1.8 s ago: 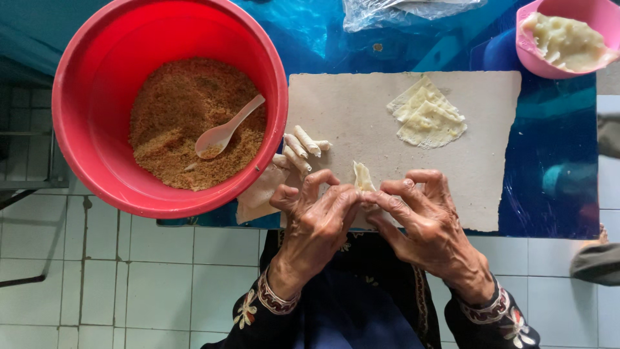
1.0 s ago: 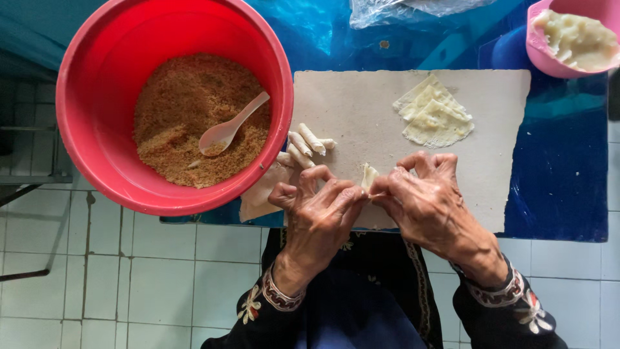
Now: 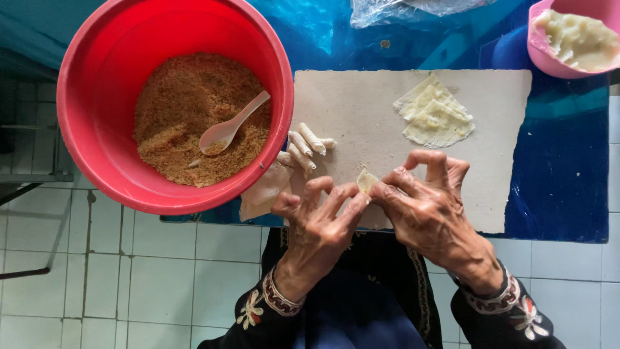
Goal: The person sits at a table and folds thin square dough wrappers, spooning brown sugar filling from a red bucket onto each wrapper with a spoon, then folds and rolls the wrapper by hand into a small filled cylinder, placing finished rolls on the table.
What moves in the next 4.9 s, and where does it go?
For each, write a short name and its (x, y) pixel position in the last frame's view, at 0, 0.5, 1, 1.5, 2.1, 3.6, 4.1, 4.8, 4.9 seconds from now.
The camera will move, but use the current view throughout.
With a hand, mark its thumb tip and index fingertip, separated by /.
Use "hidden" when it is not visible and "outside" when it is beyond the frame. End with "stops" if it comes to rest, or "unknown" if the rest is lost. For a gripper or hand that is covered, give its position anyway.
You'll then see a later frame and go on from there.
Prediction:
rolled dough wrapper: (367, 184) (366, 183) (366, 175) (363, 177) (366, 176) (285, 143) stops
left hand: (358, 206)/(365, 195) (353, 204)/(360, 190) (361, 191)/(358, 182) (352, 194)/(356, 179) (346, 188)/(356, 163) (347, 214)/(310, 153) (378, 193)/(342, 141) (374, 189)/(348, 146) (375, 191)/(350, 151)
right hand: (381, 202)/(373, 190) (377, 200)/(374, 191) (381, 194)/(377, 179) (377, 189)/(372, 179) (377, 191)/(372, 171) (379, 220)/(378, 205) (431, 184)/(439, 143) (543, 228)/(552, 215) (542, 225)/(552, 208)

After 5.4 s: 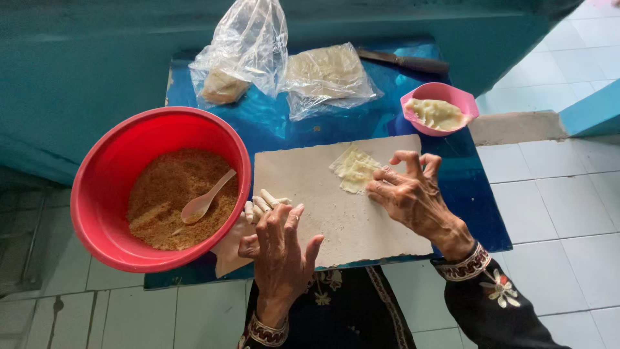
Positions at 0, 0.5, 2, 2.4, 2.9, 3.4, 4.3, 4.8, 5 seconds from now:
thin square dough wrapper: (358, 173) (357, 172) (385, 153) (361, 177) (318, 202) (308, 243) stops
left hand: (322, 235)/(298, 207) (330, 200)/(347, 168) (329, 203)/(345, 175) (331, 198)/(326, 163) (317, 206)/(313, 200) (291, 262)/(296, 248) (289, 275)/(291, 257) (291, 280)/(285, 244) (290, 282)/(283, 243)
right hand: (371, 194)/(368, 188) (365, 190)/(364, 182) (398, 144)/(397, 145) (375, 175)/(375, 169) (328, 205)/(328, 198) (325, 240)/(323, 229) (344, 235)/(347, 231) (220, 175)/(223, 168) (219, 185)/(216, 185)

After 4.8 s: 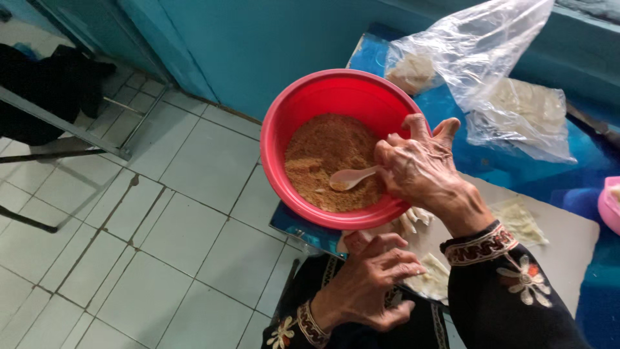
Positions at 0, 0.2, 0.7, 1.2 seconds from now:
pale plastic spoon: (356, 176) (353, 177) (358, 179) (368, 189)
right hand: (384, 167)/(390, 162) (382, 177)/(377, 174) (378, 173)/(375, 176) (398, 179)/(389, 183)

